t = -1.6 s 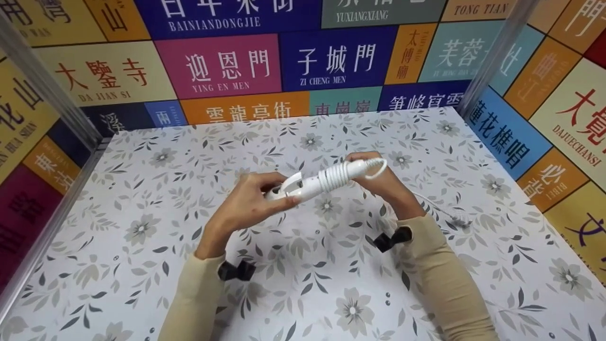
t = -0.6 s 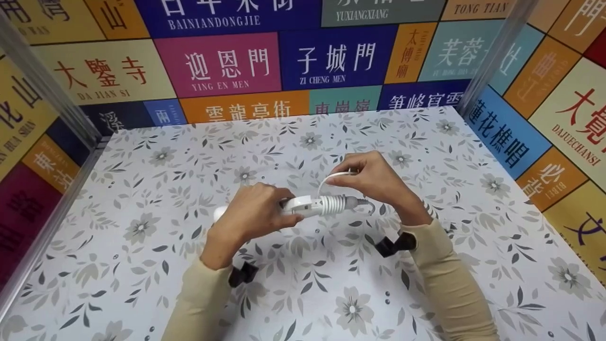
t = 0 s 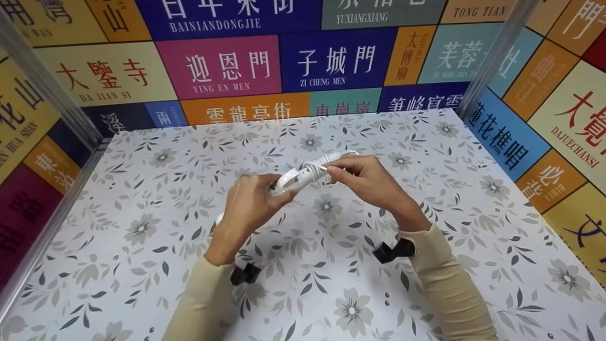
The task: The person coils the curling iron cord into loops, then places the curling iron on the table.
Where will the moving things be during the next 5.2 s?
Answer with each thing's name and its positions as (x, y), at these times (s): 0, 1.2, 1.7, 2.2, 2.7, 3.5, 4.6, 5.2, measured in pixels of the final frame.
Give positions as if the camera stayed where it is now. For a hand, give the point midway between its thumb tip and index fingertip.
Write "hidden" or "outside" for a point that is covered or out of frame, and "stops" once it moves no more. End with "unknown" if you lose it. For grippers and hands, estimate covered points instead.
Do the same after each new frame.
white curling iron with cord: (294, 181) (283, 163) (288, 168) (301, 188) (307, 211) (303, 211) (291, 172) (286, 163)
left hand: (297, 184) (284, 167) (289, 170) (301, 188) (305, 210) (303, 212) (291, 175) (289, 166)
right hand: (332, 167) (325, 175) (326, 183) (340, 180) (336, 186) (331, 188) (323, 171) (325, 177)

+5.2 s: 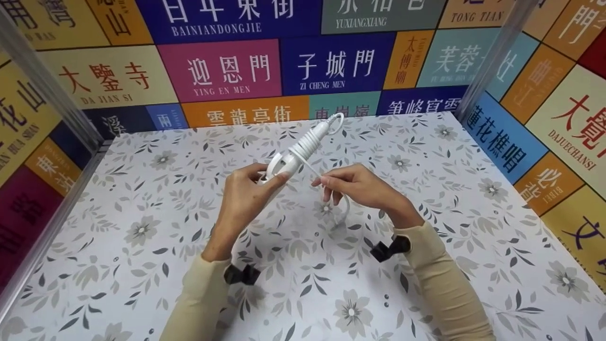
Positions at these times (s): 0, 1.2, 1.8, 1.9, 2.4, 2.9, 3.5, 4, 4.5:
white curling iron with cord: (286, 165) (300, 186) (307, 214) (307, 216) (304, 217) (299, 205) (294, 191) (289, 176) (293, 183)
left hand: (289, 168) (302, 185) (305, 214) (305, 216) (302, 217) (300, 207) (296, 191) (291, 179) (295, 182)
right hand: (324, 179) (335, 177) (332, 189) (332, 190) (329, 196) (323, 194) (317, 189) (319, 195) (322, 197)

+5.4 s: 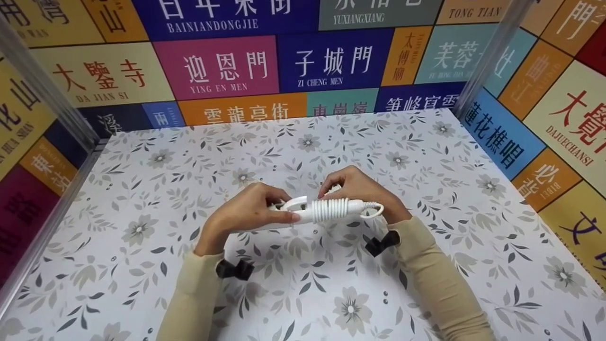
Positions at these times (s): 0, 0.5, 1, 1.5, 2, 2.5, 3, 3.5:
white curling iron with cord: (305, 213) (303, 219) (299, 204) (291, 196) (293, 194) (298, 191) (299, 190) hidden
left hand: (303, 211) (302, 219) (300, 208) (297, 198) (297, 196) (299, 193) (297, 189) unknown
right hand: (326, 194) (326, 193) (314, 187) (303, 198) (306, 198) (314, 183) (323, 182) unknown

